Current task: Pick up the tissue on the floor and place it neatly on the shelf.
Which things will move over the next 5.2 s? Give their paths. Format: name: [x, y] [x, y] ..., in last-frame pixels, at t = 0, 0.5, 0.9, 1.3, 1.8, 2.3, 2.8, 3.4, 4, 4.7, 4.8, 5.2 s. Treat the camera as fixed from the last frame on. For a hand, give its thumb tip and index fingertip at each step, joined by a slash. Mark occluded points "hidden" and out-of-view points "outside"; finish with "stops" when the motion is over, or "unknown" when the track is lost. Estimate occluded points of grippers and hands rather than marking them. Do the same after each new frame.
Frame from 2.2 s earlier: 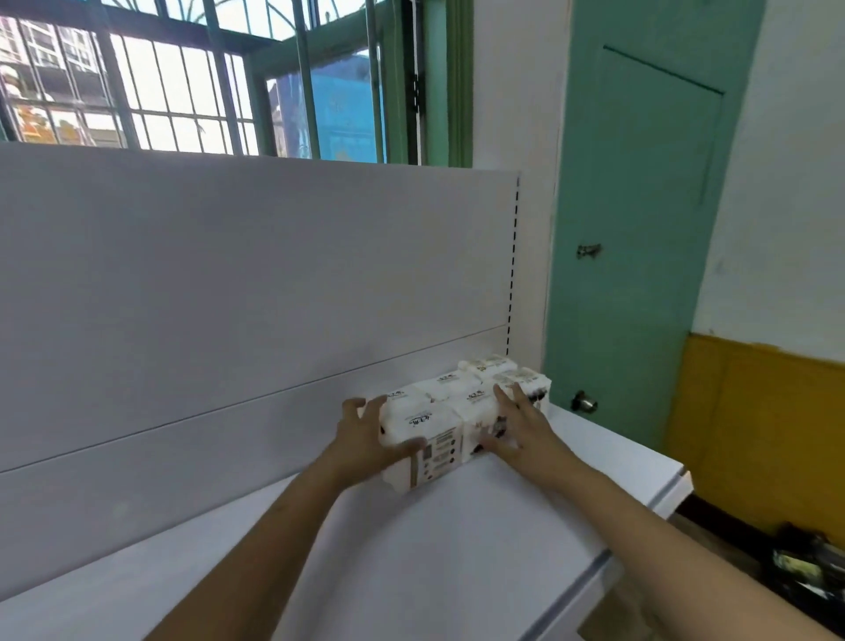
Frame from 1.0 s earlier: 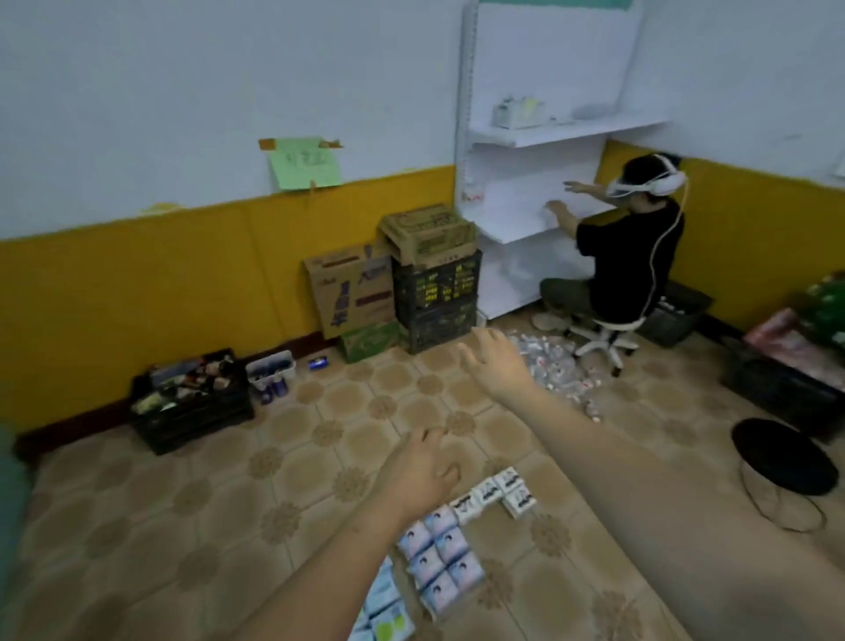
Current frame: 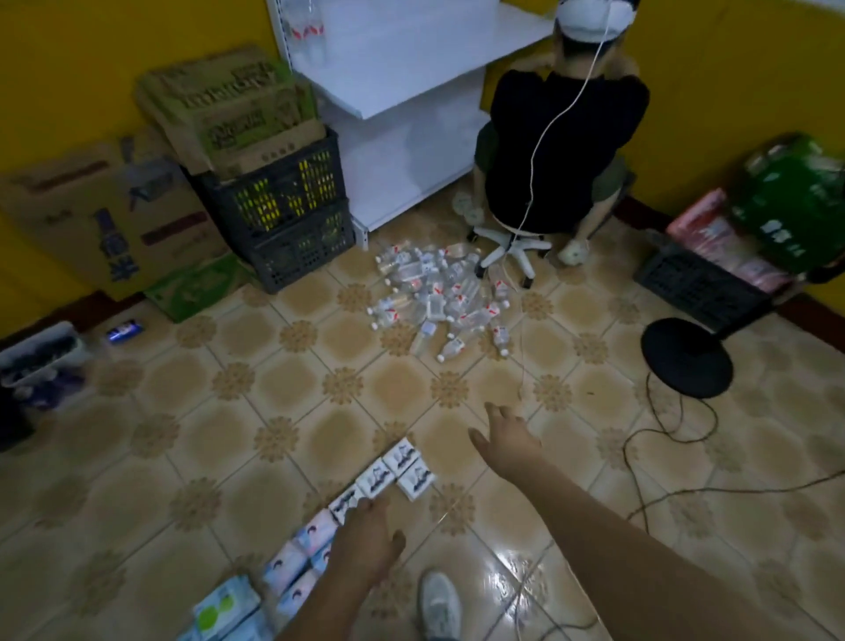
white tissue pack with cat print: [401, 456] [401, 456] [408, 454] [418, 409] [289, 224] hidden hidden hidden hidden hidden hidden hidden
white tissue pack with cat print: [416, 478] [416, 478] [418, 479] [444, 426] [395, 241] hidden hidden hidden hidden hidden hidden hidden
left hand: [403, 527]/[387, 493] [397, 483]/[385, 470] [413, 456]/[400, 459] [426, 406]/[408, 405] [293, 227]/[265, 224] unknown
right hand: [471, 425]/[489, 400] [431, 452]/[447, 441] [415, 473]/[415, 482] [440, 414]/[444, 419] [374, 236]/[409, 248] unknown

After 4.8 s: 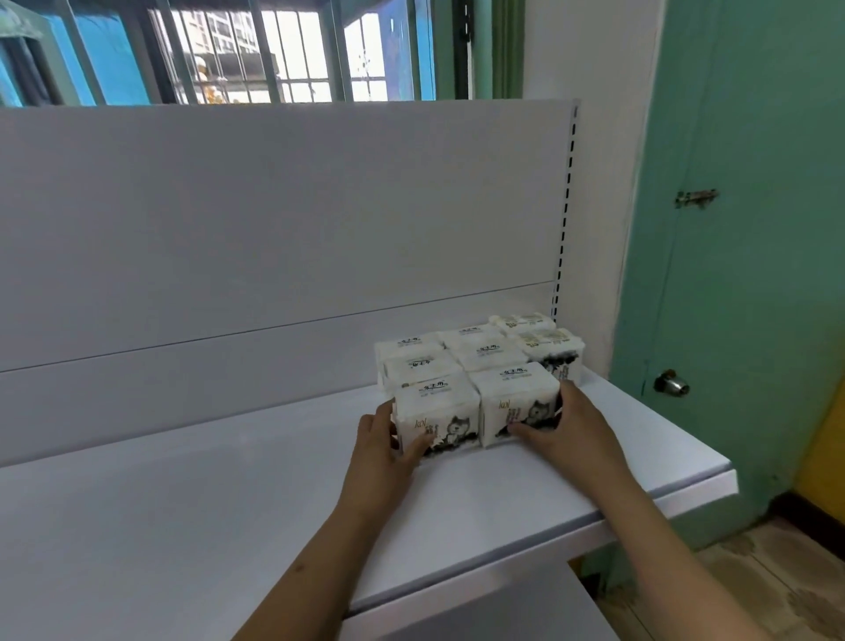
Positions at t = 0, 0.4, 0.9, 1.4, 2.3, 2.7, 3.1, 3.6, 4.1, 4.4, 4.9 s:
left hand: [426, 438]/[406, 404] [398, 453]/[384, 392] outside unknown
right hand: [506, 426]/[538, 389] [519, 445]/[550, 385] outside unknown

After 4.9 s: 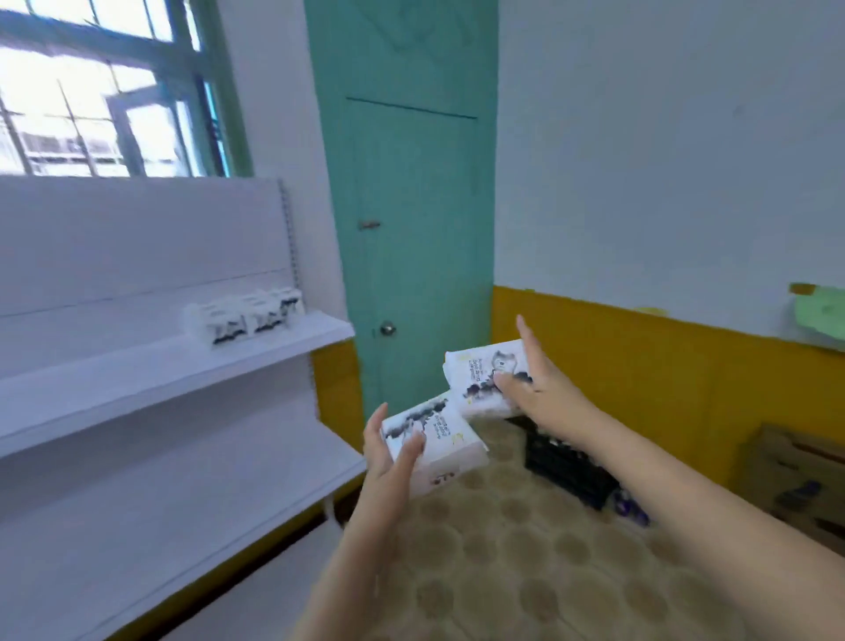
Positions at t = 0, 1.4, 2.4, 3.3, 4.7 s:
white tissue pack with cat print: [433, 443] [257, 311] [306, 307] hidden hidden
white tissue pack with cat print: [487, 378] [303, 308] [296, 299] stops
left hand: [423, 431]/[388, 401] [262, 320]/[248, 300] [284, 315]/[286, 291] [305, 291]/[310, 281] outside
right hand: [489, 373]/[517, 316] [309, 316]/[310, 301] [310, 298]/[317, 309] [346, 326]/[357, 323] outside

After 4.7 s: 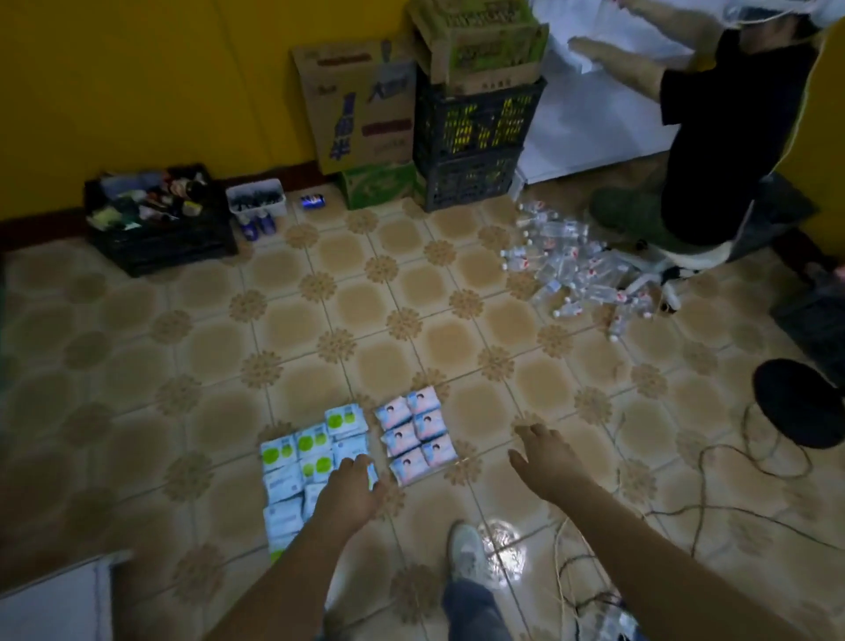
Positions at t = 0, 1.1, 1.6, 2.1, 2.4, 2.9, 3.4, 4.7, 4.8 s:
pink and blue tissue pack: [409, 465] [411, 462] [403, 451] [182, 493] hidden hidden hidden hidden hidden
pink and blue tissue pack: [440, 451] [439, 449] [441, 425] [290, 377] outside hidden hidden hidden hidden
left hand: [383, 477]/[370, 458] [412, 463]/[412, 471] [401, 446]/[395, 451] [187, 478]/[185, 464] unknown
right hand: [511, 448]/[518, 425] [437, 444]/[441, 448] [435, 415]/[441, 418] [288, 380]/[285, 363] outside unknown

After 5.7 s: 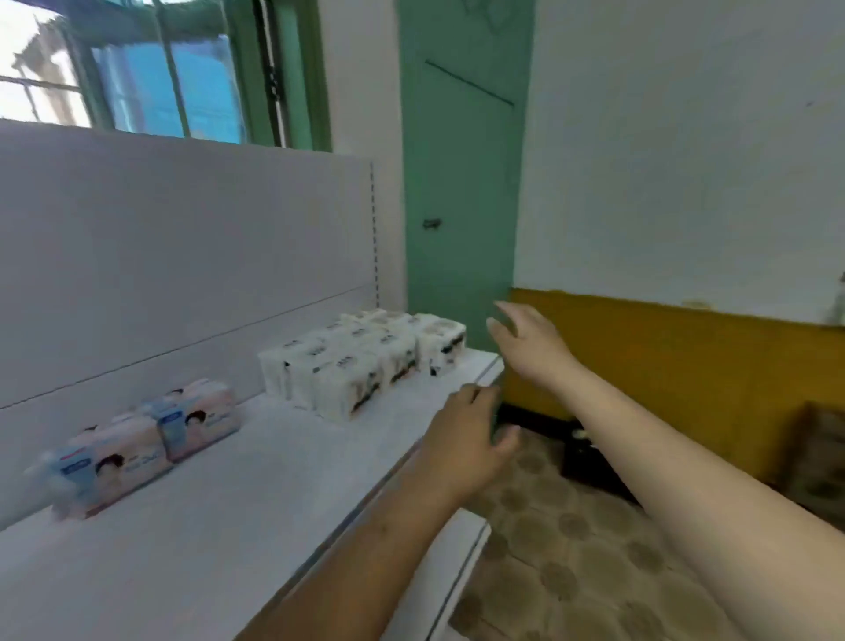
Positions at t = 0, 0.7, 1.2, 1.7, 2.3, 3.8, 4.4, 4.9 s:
pink and blue tissue pack: outside outside outside outside outside outside [385, 613] [186, 514]
pink and blue tissue pack: outside outside outside outside outside outside [506, 480] [279, 452]
left hand: [519, 421]/[504, 383] outside outside outside outside outside [392, 588]/[326, 583] [201, 509]/[132, 519]
right hand: [487, 319]/[495, 300] outside outside outside outside outside [497, 456]/[459, 448] [273, 461]/[264, 439]

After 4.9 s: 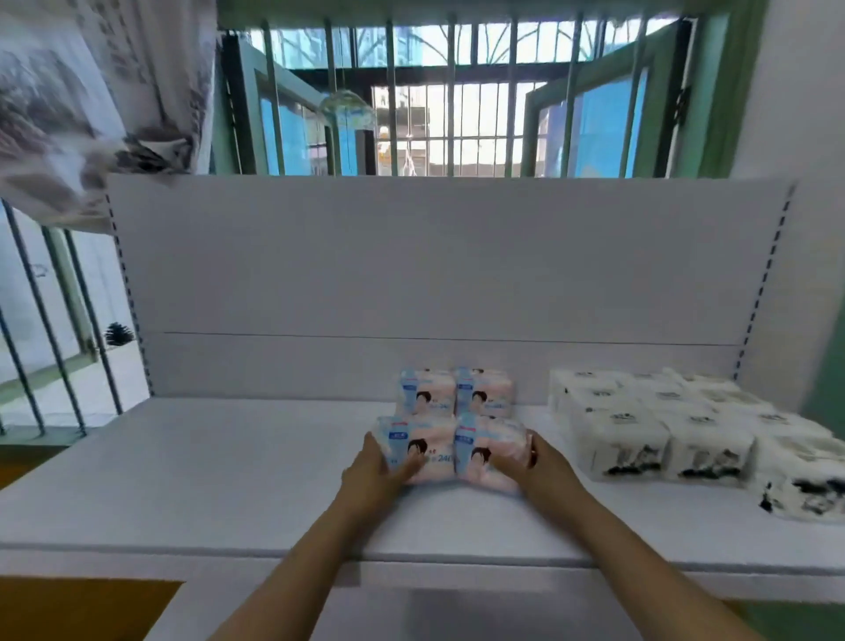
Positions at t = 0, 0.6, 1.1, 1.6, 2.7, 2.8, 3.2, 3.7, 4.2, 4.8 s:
pink and blue tissue pack: [417, 448] [427, 411] [429, 411] [422, 415] hidden hidden hidden hidden hidden hidden
pink and blue tissue pack: [492, 452] [487, 413] [486, 411] [503, 414] hidden hidden hidden hidden hidden hidden
left hand: [426, 452]/[401, 432] [424, 422]/[409, 396] [428, 428]/[421, 396] [508, 408]/[493, 371] unknown
right hand: [486, 456]/[495, 436] [489, 423]/[501, 394] [487, 422]/[488, 395] [535, 356]/[544, 330] unknown

